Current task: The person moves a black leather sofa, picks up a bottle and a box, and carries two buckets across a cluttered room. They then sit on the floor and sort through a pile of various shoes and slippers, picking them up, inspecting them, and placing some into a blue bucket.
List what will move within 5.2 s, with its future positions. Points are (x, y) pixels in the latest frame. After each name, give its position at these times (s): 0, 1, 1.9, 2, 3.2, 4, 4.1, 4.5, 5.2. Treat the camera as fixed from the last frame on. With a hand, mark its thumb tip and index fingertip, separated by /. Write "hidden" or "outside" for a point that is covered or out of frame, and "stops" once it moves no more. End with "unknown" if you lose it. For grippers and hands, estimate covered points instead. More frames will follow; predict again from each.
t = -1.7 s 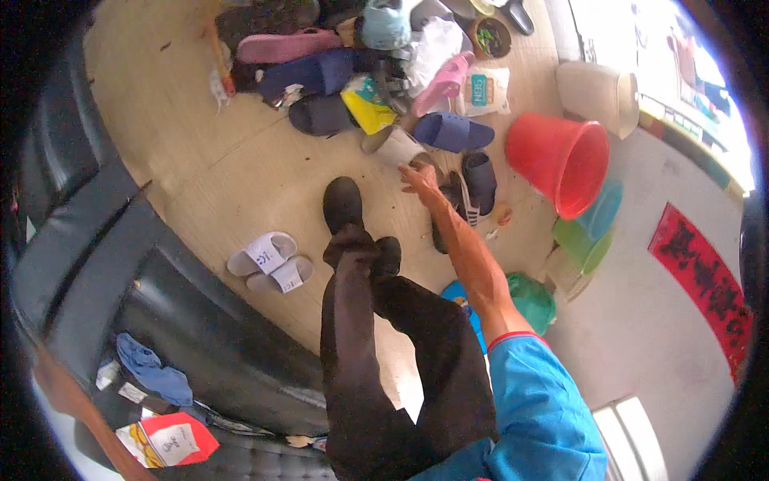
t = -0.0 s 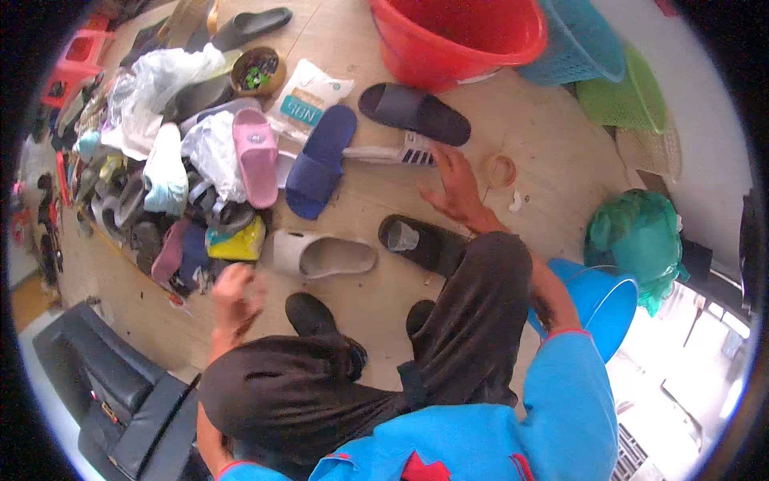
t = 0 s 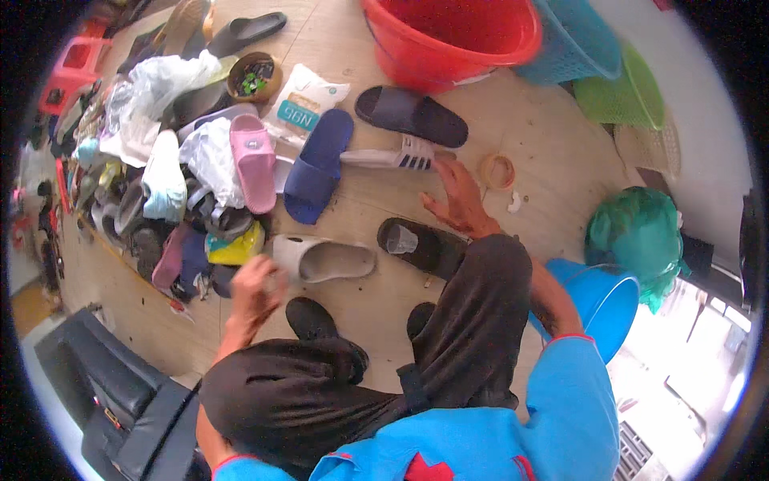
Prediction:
black slide slipper: (424, 247) (429, 227) (362, 195) (357, 193) (369, 201) (433, 227) (431, 238) stops
dark navy slide slipper: (411, 115) (411, 115) (414, 113) (407, 110) (465, 177) (462, 253) stops
taupe striped slide slipper: (398, 156) (409, 178) stops
small clear plastic cup: (400, 239) (378, 233) hidden hidden hidden (362, 212) (362, 212) (362, 212) hidden
blue slide slipper: (317, 166) (317, 166) (317, 166) (317, 166) (317, 166) (317, 166) (317, 166) (329, 162) (378, 192)
left hand: (273, 281)/(268, 275) (349, 231)/(351, 213) (312, 226)/(323, 226) (310, 228)/(320, 226) (349, 244)/(349, 241) (385, 251)/(381, 241) (348, 211)/(341, 202) (310, 192)/(299, 162) (351, 240)/(369, 224)
right hand: (428, 195)/(435, 164) (440, 218)/(441, 210) (446, 132)/(453, 114) (432, 131)/(441, 105) (439, 200)/(446, 189) (453, 266)/(464, 261) (460, 259)/(468, 259) (396, 201)/(404, 175) (403, 191)/(396, 195)

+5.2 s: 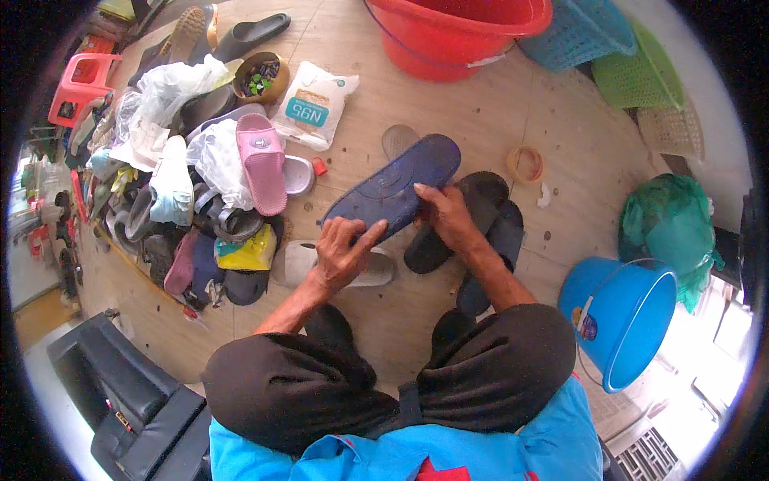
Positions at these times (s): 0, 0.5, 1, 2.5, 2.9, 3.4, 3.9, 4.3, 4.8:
blue slide slipper: (392, 190) (394, 188) (395, 201) (400, 215) stops
white sneaker with light blue heel: (172, 182) (172, 182) (172, 182) (200, 176) (257, 162) (285, 161) (185, 199) (181, 207) (182, 209)
pink slide slipper: (261, 164) (261, 164) (261, 164) (281, 155) (350, 158) (371, 103) (376, 119) (381, 132) (381, 132)
white plastic bag: (219, 162) (219, 162) (219, 162) (219, 162) (288, 133) (322, 132) (278, 145) (296, 144) (296, 144)
pair of black strap sandals: (228, 218) (228, 218) (228, 218) (228, 218) (228, 218) (228, 218) (228, 218) (263, 227) (261, 225)
left hand: (364, 243)/(382, 224) (340, 230)/(322, 201) (340, 238)/(338, 231) (228, 222)/(209, 214) (271, 222)/(257, 209) (293, 213)/(275, 200) (195, 244)/(179, 242) (202, 247)/(191, 241) (203, 246)/(192, 240)
right hand: (418, 187)/(411, 192) (429, 179)/(418, 183) (425, 180)/(417, 188) (302, 163)/(324, 141) (317, 138)/(338, 126) (360, 119)/(380, 130) (324, 133)/(331, 117) (284, 236)/(274, 210) (290, 228)/(278, 211)

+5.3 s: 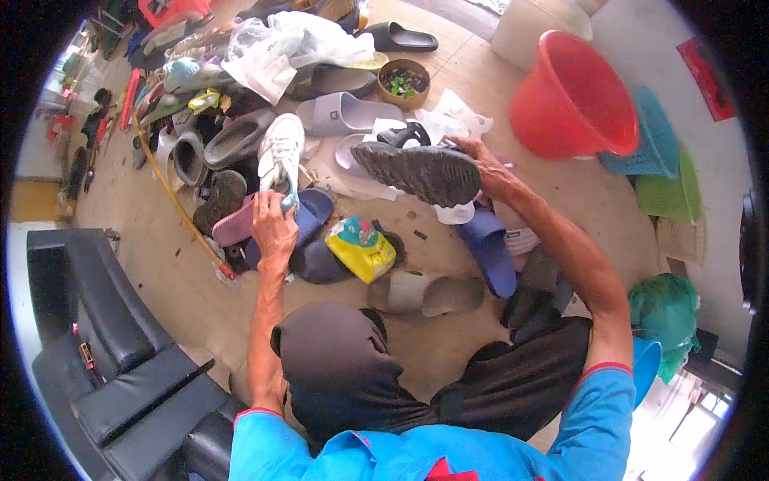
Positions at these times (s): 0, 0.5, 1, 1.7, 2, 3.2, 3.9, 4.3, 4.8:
white sneaker with light blue heel: (280, 160) (295, 154) (288, 149) (330, 166) (335, 163) (333, 168) (378, 226) stops
white plastic bag: (442, 135) (442, 135) (442, 135) (442, 135) (442, 158) (474, 97) (465, 167) (460, 161) (468, 153)
pair of black strap sandals: (418, 168) (491, 144) (667, 325) hidden hidden hidden hidden hidden hidden
yellow plastic packet: (361, 248) (361, 248) (361, 248) (361, 248) (368, 216) (369, 229) (429, 261) stops
white N95 mask packet: (463, 117) (463, 117) (463, 117) (463, 117) (463, 117) (473, 157) (474, 217) (470, 216) (473, 209)
left hand: (293, 209)/(286, 196) (289, 196)/(282, 185) (281, 193)/(273, 178) (328, 210)/(312, 195) (338, 225)/(334, 206) (351, 236)/(346, 219) (360, 154)/(350, 148) (349, 119)/(312, 107) (315, 111)/(295, 96)
right hand: (446, 166)/(437, 156) (516, 180)/(522, 156) (645, 362)/(659, 355) (634, 306)/(640, 293) (476, 213)/(485, 166) (485, 139)/(487, 133) (476, 200)/(489, 186) (473, 196)/(486, 185) (476, 191)/(485, 177)

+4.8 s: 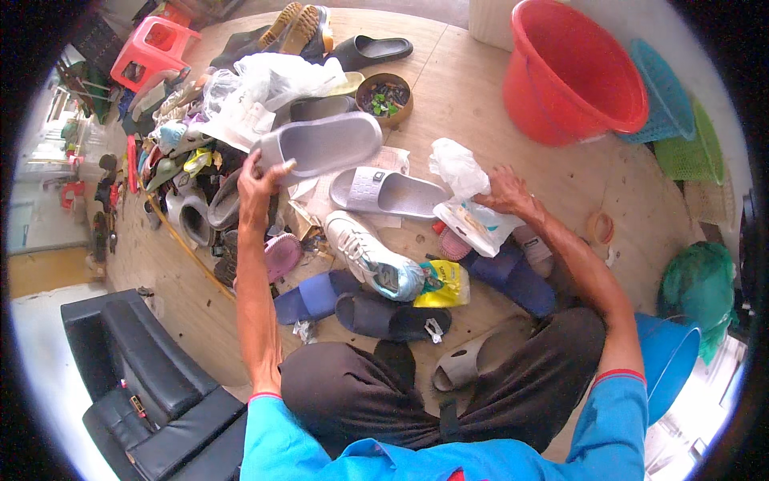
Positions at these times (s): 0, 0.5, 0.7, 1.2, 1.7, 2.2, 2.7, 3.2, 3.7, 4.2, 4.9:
blue slide slipper: (316, 296) (316, 296) (316, 296) (316, 296) (316, 296) (316, 296) (316, 296) (316, 296) (316, 296) (312, 286) (314, 224)
white sneaker with light blue heel: (374, 256) (374, 256) (374, 256) (374, 256) (374, 256) (374, 256) (374, 256) (374, 256) (388, 251) (393, 154) (393, 154)
white plastic bag: (459, 167) (461, 173) (461, 173) (461, 173) (461, 173) (461, 173) (461, 173) (461, 173) (461, 173) (492, 146) (483, 137)
pale lavender slide slipper: (317, 146) (311, 252) (322, 251) (322, 285) (292, 332) (297, 409) (334, 386) (355, 423) hidden hidden hidden
pale lavender slide slipper: (388, 194) (372, 196) (388, 186) (328, 223) (267, 282) (265, 405) (304, 383) (318, 419) (300, 406) stops
left hand: (289, 167)/(270, 152) (314, 285)/(271, 243) (326, 281)/(283, 243) (309, 276)/(269, 238) (260, 315)/(260, 307) (268, 428)/(274, 423) (303, 419)/(311, 413) (329, 435)/(336, 435) (315, 330)/(297, 322) (304, 292)/(304, 287) (282, 244)/(295, 227)
right hand: (479, 202)/(487, 182) (388, 196)/(405, 180) (376, 193)/(387, 189) (318, 241)/(331, 239) (280, 308)/(293, 299) (410, 187)/(418, 191) (425, 201)/(435, 207) (428, 226)/(437, 224) (408, 247)/(412, 244) (462, 175)/(474, 183) (494, 278)/(501, 278)

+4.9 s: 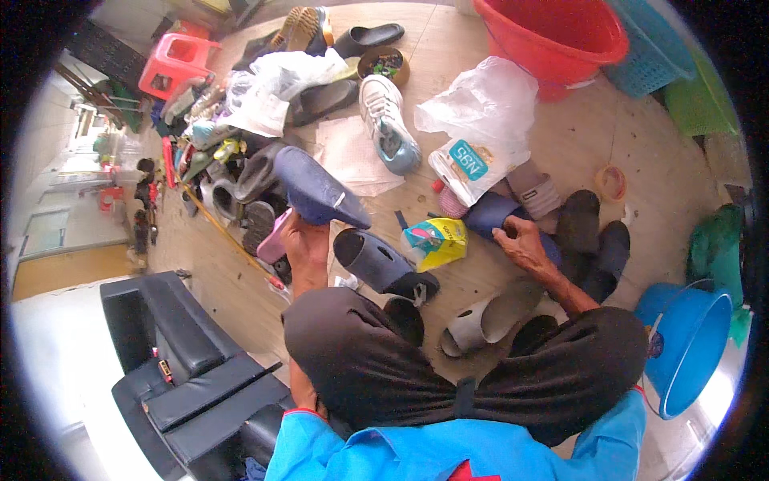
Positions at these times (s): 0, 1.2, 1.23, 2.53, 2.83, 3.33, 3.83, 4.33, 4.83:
blue slide slipper: (511, 226) (501, 210) (502, 209) (517, 219) stops
blue slide slipper: (320, 190) (381, 215) (380, 212) (388, 212) (409, 223) (381, 222) (378, 227) (388, 237) (393, 235)
left hand: (289, 207)/(300, 192) (349, 221)/(360, 210) (351, 220)/(361, 208) (380, 231)/(393, 221) (393, 231)/(409, 225) (361, 235)/(371, 223) (360, 239)/(371, 223) (320, 230)/(342, 217) (327, 232)/(348, 221)
right hand: (494, 233)/(504, 234) (534, 198)/(528, 205) (537, 200)/(530, 208) (418, 243)/(429, 230) (423, 247)/(435, 238) (445, 243)/(459, 243) (426, 226)/(426, 231) (428, 235)/(419, 235) (433, 225)/(434, 232)

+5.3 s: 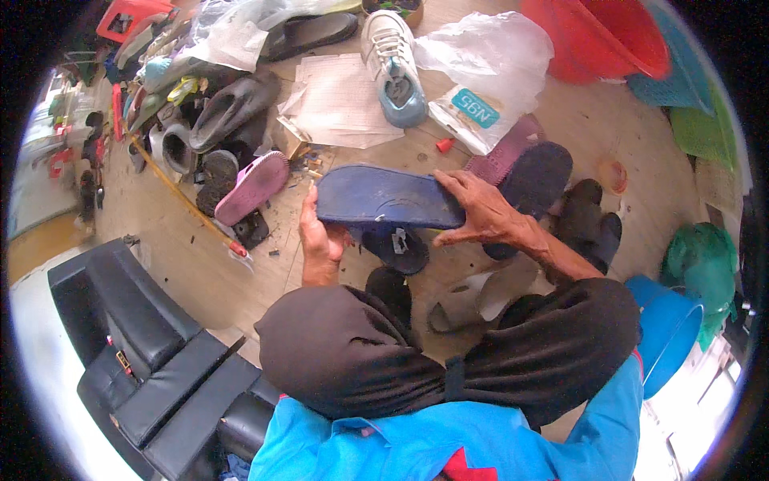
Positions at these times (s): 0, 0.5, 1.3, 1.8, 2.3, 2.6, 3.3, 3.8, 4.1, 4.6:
blue slide slipper: (529, 195) (529, 195) (529, 195) (520, 200) (473, 189) (462, 190) (462, 187) (487, 176) (458, 135) (266, 152)
blue slide slipper: (390, 198) (413, 186) (392, 190) (409, 207) (430, 206) (415, 206) (418, 213) (442, 211) (447, 204) (294, 233)
left hand: (309, 188)/(332, 179) (369, 193)/(376, 179) (384, 207)/(366, 174) (388, 207)/(385, 192) (416, 214)/(407, 201) (408, 217)/(392, 203) (412, 230)/(399, 213) (415, 238)/(411, 206) (403, 182)/(419, 138) (236, 225)/(220, 170)
right hand: (441, 235)/(438, 172) (462, 233)/(439, 234) (477, 222)/(472, 227) (516, 223)/(523, 215) (485, 235)/(498, 212) (467, 239)/(475, 226) (445, 229)/(466, 224) (474, 215)/(484, 210) (469, 180)/(478, 171) (287, 190)/(291, 177)

